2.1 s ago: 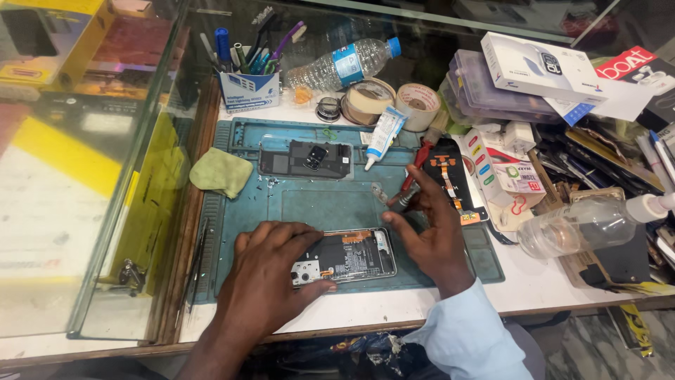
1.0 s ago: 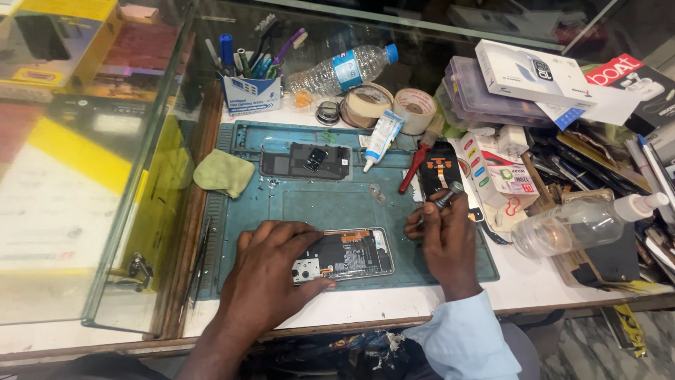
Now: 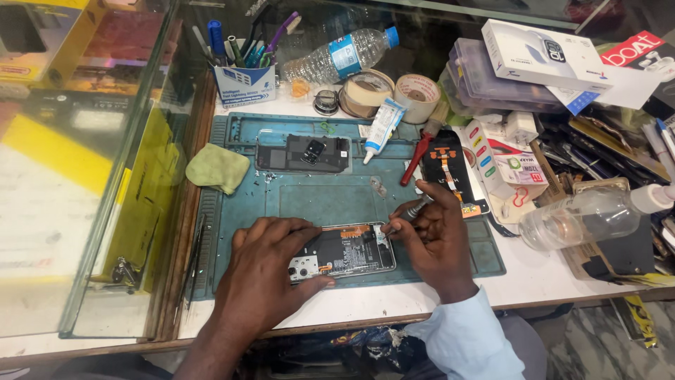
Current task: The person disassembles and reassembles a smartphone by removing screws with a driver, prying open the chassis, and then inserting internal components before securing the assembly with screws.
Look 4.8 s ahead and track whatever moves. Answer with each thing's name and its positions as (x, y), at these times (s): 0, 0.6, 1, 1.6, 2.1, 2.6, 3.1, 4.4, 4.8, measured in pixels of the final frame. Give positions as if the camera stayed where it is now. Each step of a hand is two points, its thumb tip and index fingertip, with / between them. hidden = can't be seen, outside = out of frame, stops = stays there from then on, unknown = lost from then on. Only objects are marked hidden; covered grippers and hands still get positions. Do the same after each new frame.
gray precision screwdriver: (411, 212) (405, 216) (402, 216) (399, 217) (403, 215) (401, 215) (402, 209) (438, 195) (449, 190)
right hand: (397, 225)/(418, 184) (390, 229)/(410, 187) (392, 230)/(402, 193) (410, 231)/(395, 190) (414, 224)/(406, 188) (413, 228)/(402, 188) (393, 233)/(403, 185) (420, 202)/(433, 175) (435, 192)/(443, 186)

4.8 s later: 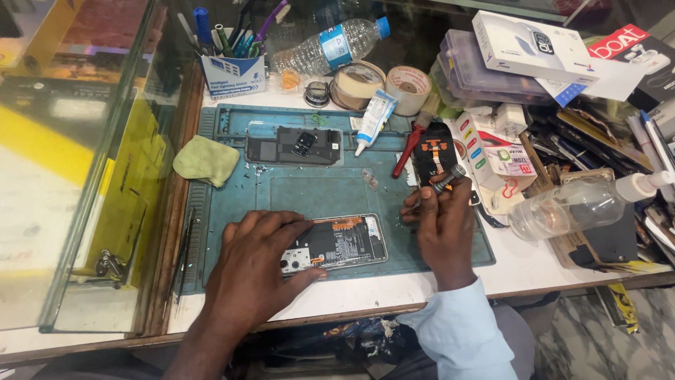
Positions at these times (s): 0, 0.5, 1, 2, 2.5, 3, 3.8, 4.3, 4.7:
gray precision screwdriver: (440, 186) (428, 195) (403, 203) (394, 213) (402, 206) (401, 203) (397, 207) (396, 208) (398, 202)
right hand: (426, 187)/(433, 182) (407, 203)/(419, 190) (386, 218)/(396, 199) (378, 229)/(389, 190) (385, 212)/(397, 180) (389, 208)/(399, 176) (411, 221)/(396, 181) (412, 219)/(394, 182) (398, 219)/(394, 180)

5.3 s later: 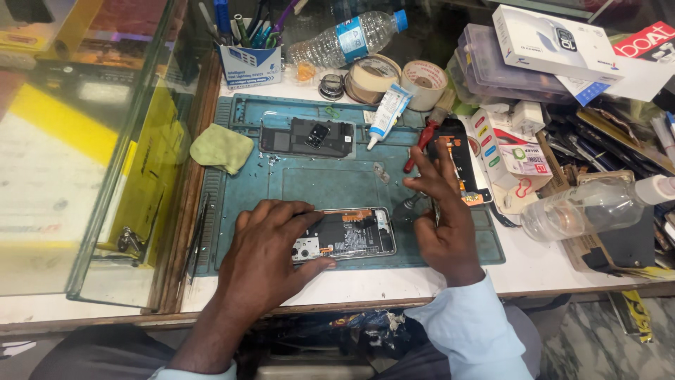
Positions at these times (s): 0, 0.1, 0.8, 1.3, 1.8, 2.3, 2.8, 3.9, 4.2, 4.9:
gray precision screwdriver: (409, 203) (413, 199) (433, 193) (415, 199) (412, 203) (412, 202) (410, 198) (445, 183) (449, 183) (459, 188)
left hand: (330, 270)/(317, 213) (331, 269)/(318, 212) (328, 270)/(319, 212) (328, 271)/(319, 213) (326, 271)/(317, 213) (330, 267)/(319, 214) (330, 268)/(319, 212) (328, 269)/(319, 211) (329, 270)/(320, 213) (331, 273)/(331, 201)
right hand: (423, 218)/(408, 182) (408, 212)/(415, 175) (418, 203)/(447, 154) (402, 213)/(422, 166) (423, 222)/(412, 178) (423, 216)/(411, 177) (417, 215)/(409, 174) (430, 189)/(440, 171) (435, 184)/(443, 179) (442, 190)/(452, 180)

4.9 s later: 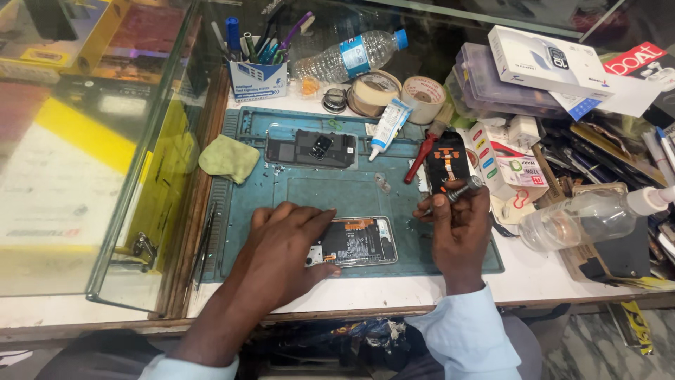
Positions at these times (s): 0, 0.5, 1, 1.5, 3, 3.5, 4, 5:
opened smartphone with exposed battery: (346, 243) (349, 241) (349, 239) (349, 241) (362, 232) (388, 236) (398, 244) (378, 232)
gray precision screwdriver: (456, 194) (454, 196) (453, 197) (455, 199) (442, 211) stops
left hand: (333, 277)/(333, 207) (327, 272)/(334, 211) (336, 270)/(339, 201) (325, 274)/(324, 190) (338, 264)/(326, 183) (386, 267)/(350, 158) (409, 289)/(374, 173) (331, 218)/(324, 178)
right hand: (440, 197)/(449, 188) (440, 196)/(451, 180) (439, 198)/(450, 177) (442, 198)/(454, 177) (421, 219)/(439, 195) (394, 280)/(396, 190) (398, 283)/(391, 208) (380, 279)/(383, 221)

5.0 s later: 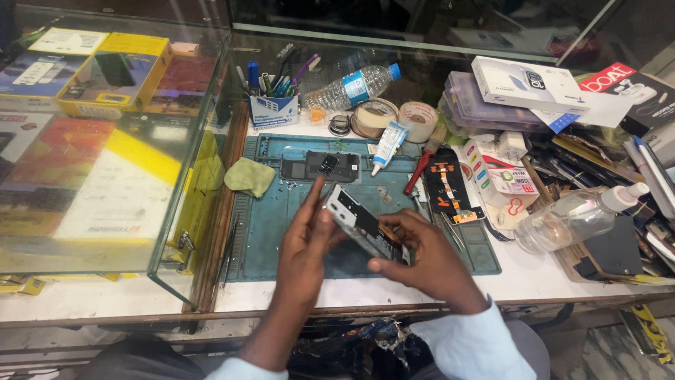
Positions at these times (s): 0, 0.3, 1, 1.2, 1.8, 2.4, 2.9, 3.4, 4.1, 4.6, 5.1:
opened smartphone with exposed battery: (366, 227) (351, 245) (351, 260) (372, 254) (330, 240) (322, 250) (323, 251) (324, 249) (313, 253) (317, 256) (315, 260)
black cable with white pointed tip: hidden hidden hidden hidden hidden hidden hidden hidden hidden (379, 307) (382, 247)
left hand: (324, 213)/(320, 185) (286, 223)/(335, 216) (292, 214)/(337, 212) (357, 239)/(354, 216) (334, 220)/(328, 203) (325, 226)/(321, 208) (329, 231)/(326, 211) (329, 228)/(325, 207) (319, 232)/(316, 209) (322, 234)/(321, 210) (326, 234)/(330, 208)
right hand: (369, 267)/(372, 220) (355, 275)/(384, 227) (368, 289)/(376, 260) (384, 287)/(408, 251) (478, 319)/(479, 321) outside outside outside/(507, 378) outside/(581, 342) (406, 314)/(391, 296) (379, 254)/(380, 242)

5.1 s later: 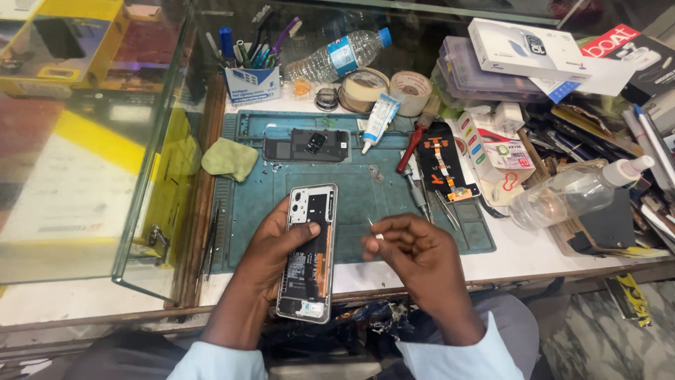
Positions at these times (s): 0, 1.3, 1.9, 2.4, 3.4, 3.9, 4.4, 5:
opened smartphone with exposed battery: (307, 253) (309, 254) (314, 254) (315, 255) (318, 250) (322, 257) stops
black cable with white pointed tip: (379, 236) (358, 220) (358, 215) (354, 222) hidden hidden hidden hidden
left hand: (318, 226)/(321, 196) (324, 227)/(326, 187) (328, 229)/(323, 190) (331, 232)/(324, 187) (329, 229)/(321, 186) (335, 236)/(324, 189) (341, 239)/(325, 188) (340, 239)/(326, 188)
right hand: (376, 244)/(376, 231) (354, 228)/(353, 216) (361, 221)/(360, 213) (361, 223)/(355, 220) unknown

